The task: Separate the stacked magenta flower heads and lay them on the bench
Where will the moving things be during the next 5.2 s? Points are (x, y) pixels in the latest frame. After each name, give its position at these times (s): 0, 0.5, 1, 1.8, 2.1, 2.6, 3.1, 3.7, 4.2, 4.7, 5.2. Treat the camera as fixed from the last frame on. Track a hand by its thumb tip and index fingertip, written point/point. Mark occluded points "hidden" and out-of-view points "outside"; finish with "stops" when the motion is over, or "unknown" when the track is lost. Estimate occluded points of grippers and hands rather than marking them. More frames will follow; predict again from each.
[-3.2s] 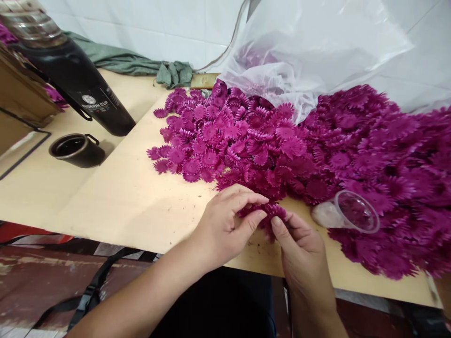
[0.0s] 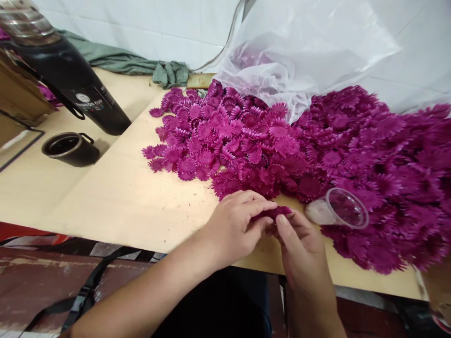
stack of magenta flower heads: (275, 214) (274, 213) (243, 190) (258, 197) (248, 199) (256, 199) (243, 197) (250, 203) (236, 201) hidden hidden
bunch of loose magenta flower heads: (247, 184) (247, 184) (247, 184) (247, 184) (247, 184) (247, 184) (247, 184) (247, 184) (247, 184) (256, 202) (246, 192)
left hand: (268, 217)/(279, 207) (270, 213)/(273, 215) (253, 185)/(248, 189) (262, 203)/(256, 212) (264, 193)/(249, 211) (262, 203)/(239, 220) (252, 201)/(249, 211) (264, 204)/(250, 224) (239, 196)/(237, 201) (236, 210)/(244, 194) (235, 206)/(253, 205)
right hand: (276, 216)/(269, 210) (271, 213)/(275, 229) (284, 202)/(296, 188) (257, 205)/(264, 192) (253, 209)/(253, 197) (287, 190)/(283, 191) (276, 190)/(276, 176) (257, 209)/(257, 212) (316, 186)/(317, 176) (241, 220)/(272, 187) (248, 212)/(242, 199)

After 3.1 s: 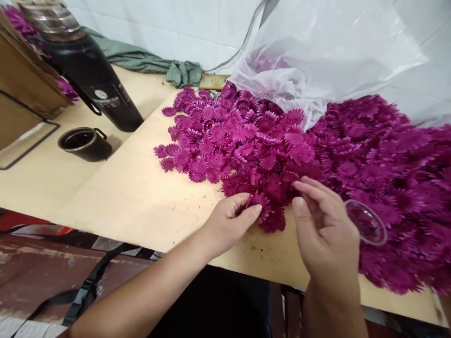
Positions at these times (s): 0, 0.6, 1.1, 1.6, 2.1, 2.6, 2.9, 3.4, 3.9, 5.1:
stack of magenta flower heads: (256, 204) (265, 210) (248, 206) hidden hidden hidden hidden hidden hidden hidden
bunch of loose magenta flower heads: (265, 195) (265, 195) (265, 195) (267, 208) (257, 197) (289, 180) (440, 97) (398, 127) hidden hidden
left hand: (266, 209)/(262, 218) (282, 214)/(264, 232) (252, 202)/(249, 207) (245, 215)/(254, 199) (245, 212)/(263, 212) (231, 199)/(244, 196) (234, 206)/(248, 203) (237, 209)/(252, 209) (240, 214)/(252, 201) (244, 220)/(252, 214)
right hand: (291, 199)/(291, 184) (271, 217)/(271, 220) (336, 198)/(336, 187) (251, 226)/(285, 194) (257, 217)/(251, 204) (288, 193)/(282, 187) (407, 111)/(404, 111) (385, 105)/(388, 103) (262, 204)/(251, 188) (274, 201)/(272, 203)

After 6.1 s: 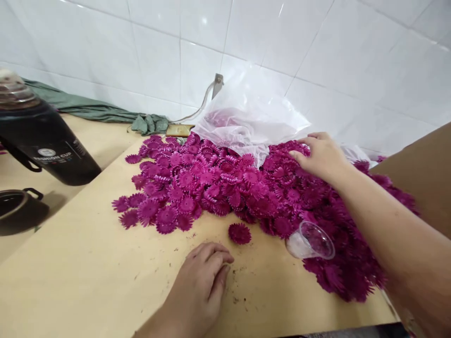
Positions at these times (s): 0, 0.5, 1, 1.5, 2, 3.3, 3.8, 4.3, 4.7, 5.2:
stack of magenta flower heads: (240, 233) (240, 233) (240, 233) (242, 236) (238, 244) (286, 247) (331, 243) (323, 243) (342, 239) (266, 237)
right hand: (287, 153)/(292, 147) (265, 227)/(258, 228) (247, 235)/(241, 241) (308, 174)/(306, 165) (296, 250)/(306, 262) (302, 256)/(294, 240) (330, 239)/(325, 236) (323, 240)/(316, 236) (341, 239)/(330, 227) (269, 234)/(267, 247)

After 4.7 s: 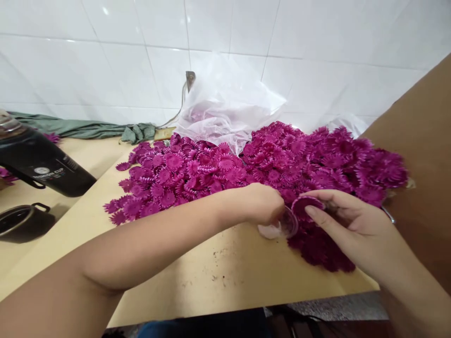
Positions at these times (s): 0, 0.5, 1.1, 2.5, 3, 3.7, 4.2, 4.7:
stack of magenta flower heads: (307, 207) (229, 215) (208, 217) (217, 235) (206, 238) (229, 238) (216, 243) (213, 259)
single magenta flower head: hidden hidden hidden (200, 229) (204, 222) (210, 214) stops
single magenta flower head: hidden hidden hidden hidden (205, 221) (192, 237) (192, 235) (191, 234)
single magenta flower head: hidden hidden hidden hidden hidden hidden (213, 230) (190, 209)
left hand: (276, 219)/(267, 222) (231, 224)/(228, 214) (201, 211)/(212, 211) (202, 230)/(207, 223) (200, 221)/(202, 223) (200, 229)/(211, 219) (210, 233)/(212, 236) (189, 210)/(187, 206)
right hand: (303, 207)/(297, 198) (230, 212)/(231, 224) (203, 213)/(203, 223) (209, 232)/(217, 243) (202, 241)/(202, 241) (221, 238)/(218, 242) (211, 241)/(209, 251) (209, 260)/(206, 259)

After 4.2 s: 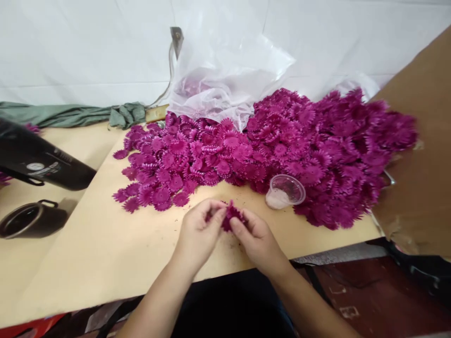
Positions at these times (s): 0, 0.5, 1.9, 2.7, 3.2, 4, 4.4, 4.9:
stack of magenta flower heads: (233, 218) (232, 231) (230, 227) (245, 227) (234, 220) (231, 222) (238, 234) (240, 226)
single magenta flower head: (228, 207) (202, 190) hidden hidden hidden hidden hidden hidden
single magenta flower head: hidden hidden hidden hidden hidden (231, 208) (203, 186) hidden
left hand: (226, 210)/(227, 212) (202, 191)/(199, 188) (223, 209)/(219, 210) (238, 225)/(239, 214) (234, 219)/(236, 208) (225, 213)/(231, 212) (202, 188)/(200, 181) (228, 215)/(231, 208)
right hand: (229, 217)/(227, 226) (229, 233)/(225, 232) (229, 225)/(231, 238) (240, 222)/(240, 237) (238, 214)/(237, 229) (233, 223)/(231, 229) (239, 234)/(232, 231) (237, 217)/(241, 234)

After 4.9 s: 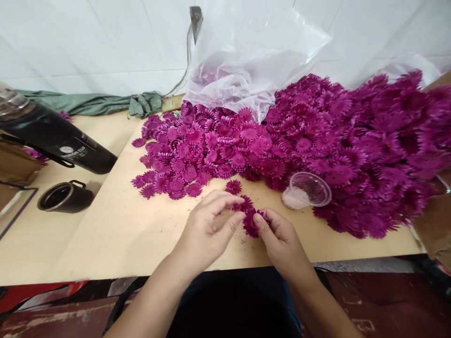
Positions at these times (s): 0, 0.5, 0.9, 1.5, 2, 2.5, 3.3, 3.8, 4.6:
stack of magenta flower heads: (254, 223) (241, 221) (252, 228) (247, 220) (251, 224) (251, 221) (254, 222) (245, 227) (252, 221)
left hand: (242, 210)/(246, 203) (229, 198)/(231, 202) (222, 190)/(226, 182) (244, 210)/(249, 213) (221, 193)/(222, 178) (247, 213)/(254, 217) (256, 226)/(255, 216) (220, 187)/(222, 192) (250, 223)/(255, 217)
right hand: (252, 213)/(254, 231) (241, 224)/(239, 230) (250, 227)/(251, 238) (246, 217)/(242, 228) (248, 220)/(249, 234) (249, 213)/(247, 228) (251, 213)/(252, 233) (244, 225)/(245, 237) (252, 210)/(249, 228)

